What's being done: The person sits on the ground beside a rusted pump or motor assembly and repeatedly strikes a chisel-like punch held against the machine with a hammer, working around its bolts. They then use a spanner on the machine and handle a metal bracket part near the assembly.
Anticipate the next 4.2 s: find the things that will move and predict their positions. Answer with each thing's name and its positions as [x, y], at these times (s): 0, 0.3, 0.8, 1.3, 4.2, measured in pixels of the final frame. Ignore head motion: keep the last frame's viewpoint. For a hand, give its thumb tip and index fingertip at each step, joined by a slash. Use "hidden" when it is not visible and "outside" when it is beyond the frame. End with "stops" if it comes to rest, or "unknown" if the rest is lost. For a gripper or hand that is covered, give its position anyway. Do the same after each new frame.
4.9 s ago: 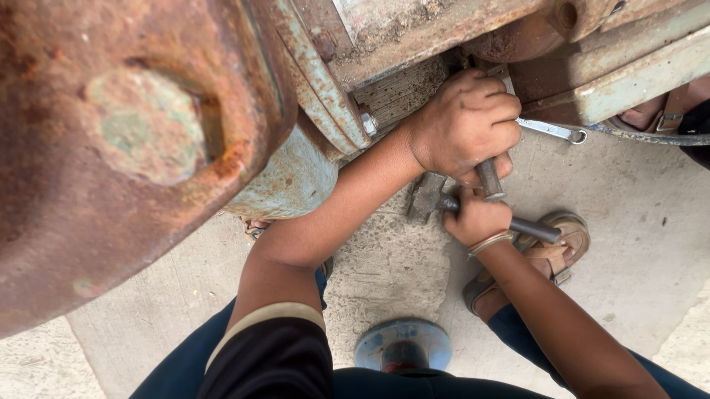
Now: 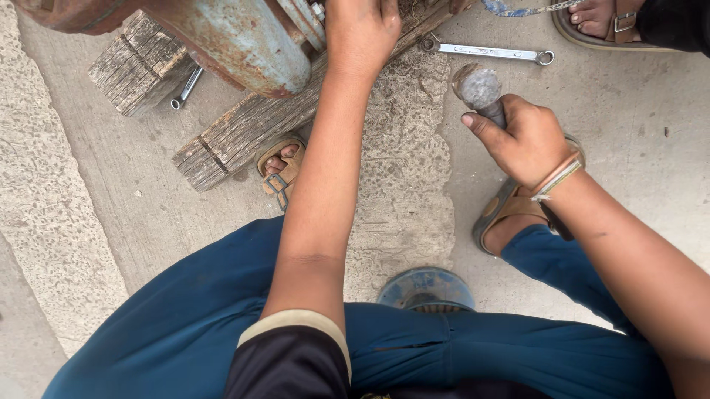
short steel sledge hammer: [481, 93] [467, 105] [460, 110] [679, 125] [467, 72]
steel chisel punch: hidden hidden hidden outside [419, 25]
right hand: [467, 120]/[500, 128] [458, 130]/[491, 135] [458, 135]/[490, 140] [525, 149]/[525, 91] [447, 99]/[472, 97]

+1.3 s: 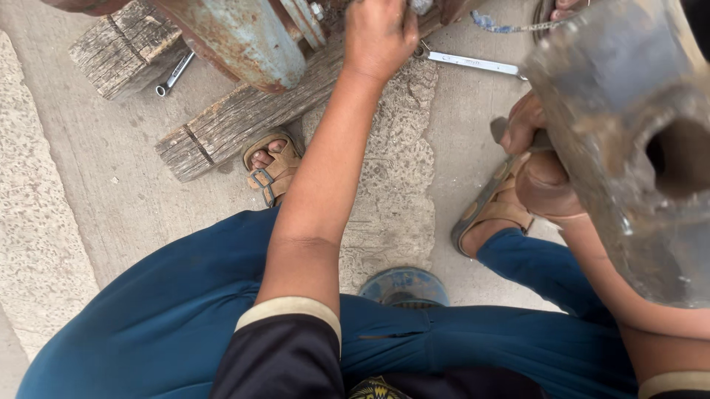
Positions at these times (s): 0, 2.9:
short steel sledge hammer: [627, 144] [452, 83]
steel chisel punch: [420, 4] [409, 34]
left hand: [410, 7]/outside [411, 34]/[405, 20]
right hand: [500, 157]/[502, 105] [432, 106]/[456, 106]

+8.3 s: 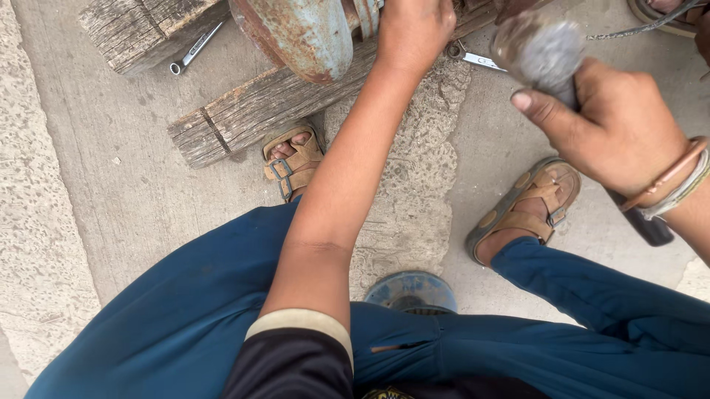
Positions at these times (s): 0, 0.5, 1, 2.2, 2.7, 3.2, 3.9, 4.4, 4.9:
short steel sledge hammer: [544, 64] [486, 158] [496, 160] [489, 148] [510, 121] [526, 27] [452, 147] [446, 157] [446, 161]
steel chisel punch: hidden [412, 7] hidden hidden hidden hidden [399, 7] [418, 6] [436, 6]
right hand: [534, 113]/[567, 116] [491, 180]/[522, 186] [498, 181]/[528, 187] [491, 174]/[522, 176] [506, 159]/[535, 173] [504, 28]/[511, 60] [453, 159]/[475, 160] [447, 174]/[468, 164] [448, 179]/[468, 171]

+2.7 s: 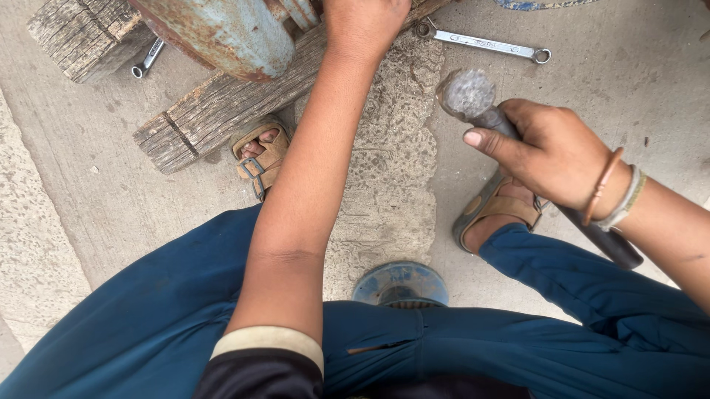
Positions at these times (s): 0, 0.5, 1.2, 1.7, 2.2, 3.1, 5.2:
short steel sledge hammer: [477, 104] outside [433, 132] [427, 142] [429, 146] [430, 150] [538, 7]
right hand: [474, 145]/[508, 158] [451, 2]/[466, 37] [434, 145]/[458, 144] [429, 160]/[451, 148] [431, 165]/[452, 156] [432, 170]/[454, 159] [473, 88]/[484, 74]

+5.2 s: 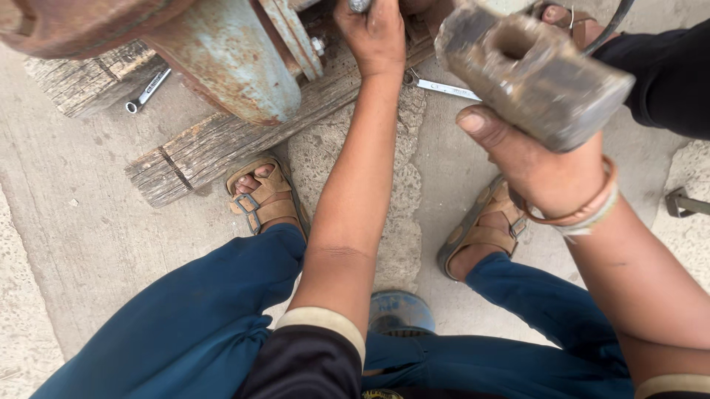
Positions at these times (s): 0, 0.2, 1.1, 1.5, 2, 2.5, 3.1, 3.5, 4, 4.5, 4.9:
short steel sledge hammer: [530, 78] [576, 36] [491, 35] [442, 165] [442, 167] [443, 164] [440, 165] [438, 163] [456, 175] [519, 154] [519, 161]
steel chisel punch: hidden outside [366, 46] [382, 89] [414, 105] [423, 108] [417, 107] [422, 98] [425, 79] [432, 84] [426, 93]
right hand: [478, 139]/[485, 127] [494, 80]/[485, 54] [474, 93]/[506, 71] [442, 177]/[463, 167] [441, 180]/[465, 172] [441, 178]/[468, 173] [439, 179]/[465, 173] [436, 177]/[462, 171] [450, 199]/[466, 191] [489, 182]/[489, 170] [487, 188]/[489, 177]

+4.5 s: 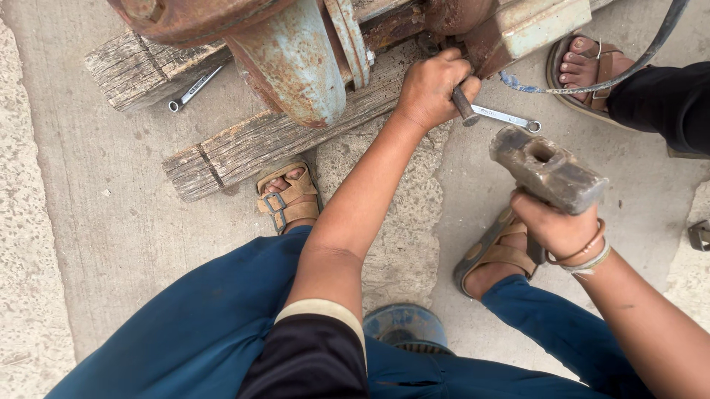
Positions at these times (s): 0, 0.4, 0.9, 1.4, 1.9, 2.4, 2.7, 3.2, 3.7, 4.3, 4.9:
short steel sledge hammer: [547, 172] [546, 179] [520, 175] [522, 122] [521, 171] [492, 171] [489, 171] [515, 177] [567, 154] [550, 161] [599, 195]
steel chisel punch: [461, 102] [455, 110] [455, 106] [460, 76] [451, 112] [446, 116] [448, 115] [465, 100] [468, 92] [462, 95] [468, 98]
left hand: [474, 77]/[456, 84] [470, 86]/[455, 90] [471, 81]/[454, 85] [477, 60]/[455, 66] [467, 92]/[451, 93] [462, 91]/[448, 94] [467, 90]/[450, 92] [480, 74]/[461, 80] [481, 70]/[467, 73] [476, 74]/[460, 74] [481, 74]/[467, 75]
right hand: [515, 197]/[516, 186] [513, 203]/[515, 194] [495, 200]/[498, 183] [503, 151]/[511, 153] [498, 194]/[499, 177] [474, 196]/[474, 182] [473, 197]/[472, 182] [492, 205]/[488, 205] [526, 188]/[528, 186] [515, 182]/[514, 184] [538, 201]/[545, 207]

